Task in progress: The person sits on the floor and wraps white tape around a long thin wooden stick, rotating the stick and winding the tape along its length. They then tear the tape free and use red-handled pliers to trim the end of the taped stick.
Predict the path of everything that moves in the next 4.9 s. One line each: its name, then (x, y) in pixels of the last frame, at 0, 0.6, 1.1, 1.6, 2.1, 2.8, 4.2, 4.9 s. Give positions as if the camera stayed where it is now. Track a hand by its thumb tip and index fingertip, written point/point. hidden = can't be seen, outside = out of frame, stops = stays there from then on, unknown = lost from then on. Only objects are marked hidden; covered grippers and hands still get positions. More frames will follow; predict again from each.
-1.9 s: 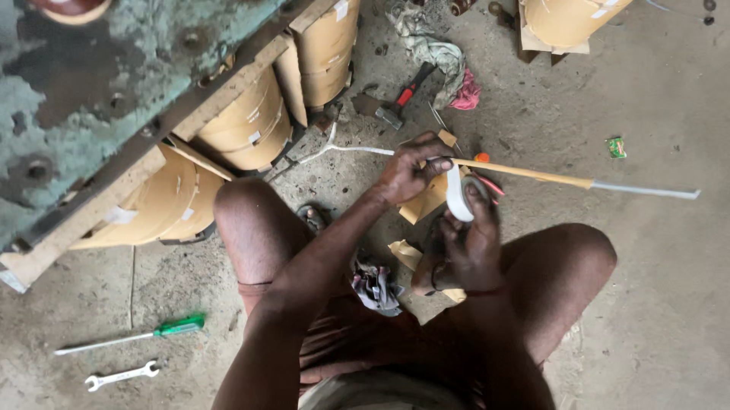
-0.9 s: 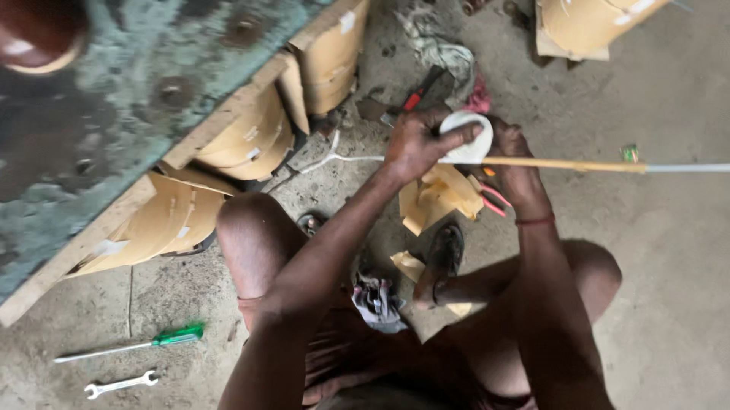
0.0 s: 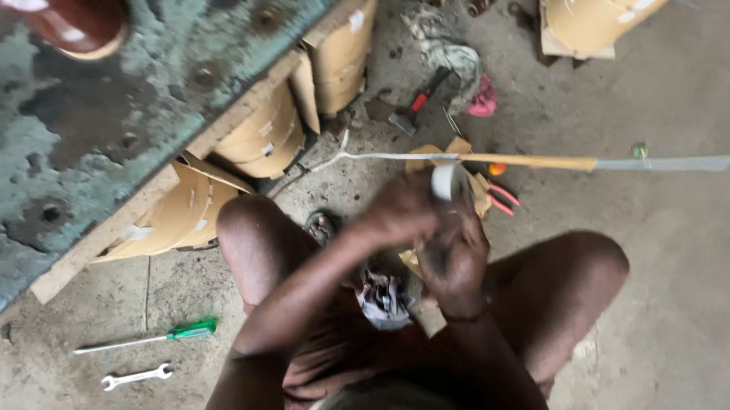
roll of white tape: (448, 182) (510, 136) (466, 207) (455, 147) (552, 158) (464, 191) (464, 174) (551, 182)
long thin tape-wrapped stick: (530, 161) (548, 174) (527, 183) (537, 140) (535, 192) (523, 160) (523, 160) (522, 199)
left hand: (454, 197)/(438, 167) (484, 128)/(483, 133) (468, 164)/(468, 158) (464, 160)/(454, 140) (499, 180)/(502, 168) (476, 191)/(454, 170) (475, 190)/(465, 171) (507, 201)/(511, 185)
right hand: (473, 215)/(459, 202) (500, 127)/(507, 101) (493, 206)/(473, 197) (526, 166)/(481, 169) (540, 147)/(545, 130) (497, 212)/(463, 191) (500, 211)/(470, 182) (554, 166)/(553, 156)

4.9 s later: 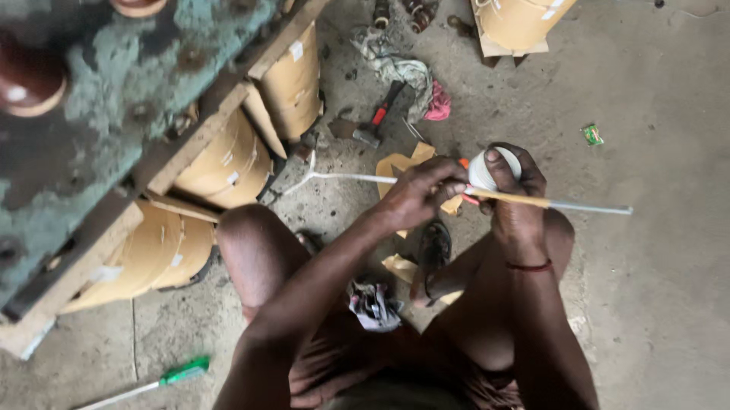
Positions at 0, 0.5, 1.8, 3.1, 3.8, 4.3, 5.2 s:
roll of white tape: (494, 170) (438, 207) (451, 215) (466, 223) (444, 108) (513, 205) (469, 97)
long thin tape-wrapped stick: (470, 189) (451, 167) (448, 171) (450, 181) (447, 140) (449, 161) (452, 141)
left hand: (457, 192)/(459, 178) (426, 165)/(421, 154) (446, 166)/(442, 155) (453, 171)/(445, 168) (452, 109)/(441, 102) (461, 175)/(461, 166) (470, 100)/(469, 94)
right hand: (492, 154)/(491, 147) (460, 207)/(437, 198) (451, 229)/(455, 199) (489, 209)/(471, 201) (493, 94)/(452, 80) (516, 189)/(506, 183) (494, 92)/(469, 60)

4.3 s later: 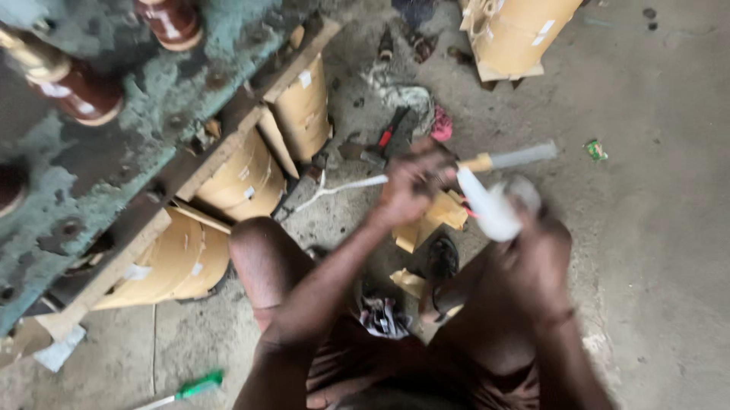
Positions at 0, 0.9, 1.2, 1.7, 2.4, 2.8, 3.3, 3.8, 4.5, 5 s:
roll of white tape: (504, 210) (453, 113) (528, 145) (427, 206) (491, 134) (474, 222) (433, 180) (452, 113) (452, 200) (426, 112)
long thin tape-wrapped stick: (443, 172) (443, 152) (443, 181) (417, 171) (445, 174) (435, 186) (414, 150) (430, 153) (425, 166) (430, 138)
left hand: (455, 184)/(454, 175) (456, 115)/(456, 111) (452, 177)/(455, 174) (426, 176)/(411, 194) (468, 125)/(458, 122) (462, 174)/(456, 174) (426, 174)/(414, 178) (427, 65)/(419, 77) (431, 160)/(426, 167) (440, 110)/(432, 112)
right hand: (505, 194)/(496, 189) (471, 105)/(451, 81) (516, 143)/(522, 128) (452, 214)/(428, 206) (480, 125)/(478, 101) (500, 210)/(480, 203) (486, 177)/(439, 174) (448, 98)/(444, 74) (473, 201)/(448, 192) (488, 91)/(444, 90)

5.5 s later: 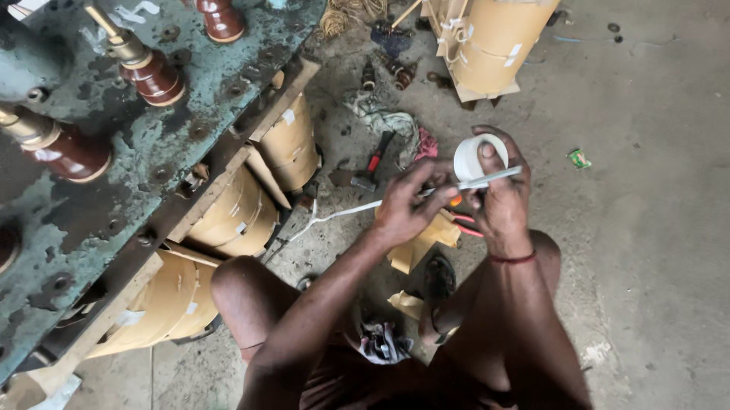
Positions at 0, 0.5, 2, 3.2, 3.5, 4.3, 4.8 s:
roll of white tape: (480, 159) (444, 222) (450, 172) (417, 137) (435, 144) (416, 247) (395, 287)
long thin tape-wrapped stick: (424, 194) (412, 185) (415, 172) (409, 173) (412, 176) (418, 199) (418, 199)
left hand: (452, 193)/(448, 172) (447, 177)/(445, 167) (441, 167)/(456, 144) (416, 89)/(394, 103) (436, 175)/(440, 161) (426, 257)/(414, 245) (402, 295)/(393, 272)
right hand: (487, 146)/(479, 132) (449, 223)/(460, 196) (469, 157)/(460, 143) (436, 120)/(418, 112) (463, 156)/(449, 141) (436, 258)/(434, 234) (451, 241)/(458, 242)

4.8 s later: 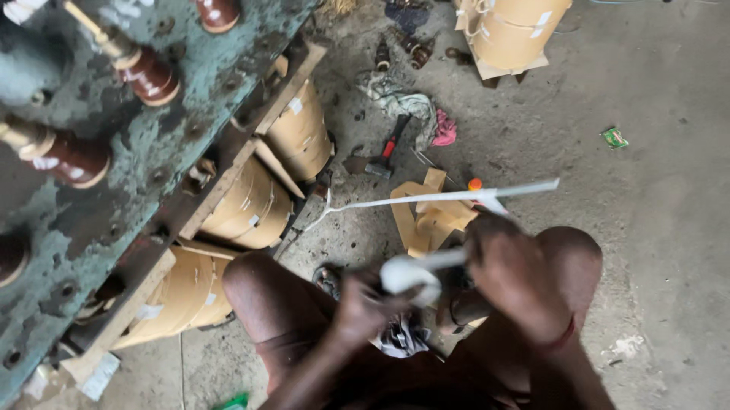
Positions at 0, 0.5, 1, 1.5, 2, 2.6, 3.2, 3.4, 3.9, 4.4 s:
roll of white tape: (409, 280) (454, 138) (483, 172) (480, 178) (455, 206) (726, 293) (506, 192) (498, 189) (492, 201) (477, 242)
long thin tape-wrapped stick: (445, 197) (441, 177) (445, 184) (444, 167) (437, 151) (444, 165) (441, 168) (447, 172) (443, 167) (441, 181)
left hand: (416, 289)/(407, 264) (461, 141)/(469, 109) (476, 186)/(488, 156) (482, 159)/(480, 143) (481, 138)/(478, 121) (470, 156)/(483, 134) (478, 168)/(476, 154) (477, 168)/(482, 158) (455, 161)/(460, 145) (472, 180)/(481, 163)
right hand: (468, 232)/(476, 234) (491, 159)/(507, 110) (481, 188)/(485, 175) (461, 184)/(480, 176) (460, 218)/(479, 194) (713, 271)/(685, 264) (523, 201)/(491, 190) (492, 200)/(482, 194) (475, 208)/(466, 205) (455, 256)/(464, 235)

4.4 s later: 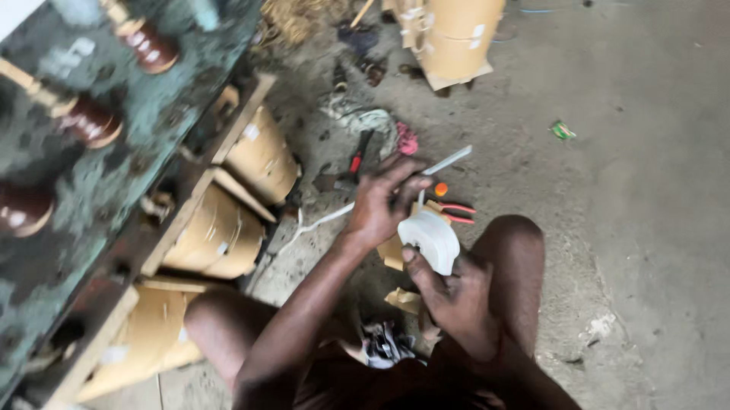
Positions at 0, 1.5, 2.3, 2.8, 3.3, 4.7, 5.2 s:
roll of white tape: (429, 241) (403, 212) (390, 217) (408, 234) hidden (401, 271) (471, 251)
long thin tape-wrapped stick: (388, 189) (378, 189) (370, 194) (387, 205) (381, 185) (386, 192) (378, 178)
left hand: (419, 185)/(423, 168) (380, 209)/(392, 205) (363, 223)/(373, 204) (380, 218)/(385, 216) (384, 221)/(397, 209) (400, 214)/(390, 193) (397, 189)/(402, 192)
right hand: (410, 257)/(417, 237) (422, 195)/(412, 193) (383, 238)/(403, 197) (406, 246)/(423, 215) (608, 286)/(606, 245) (415, 247)/(402, 235) (463, 211)/(444, 214)

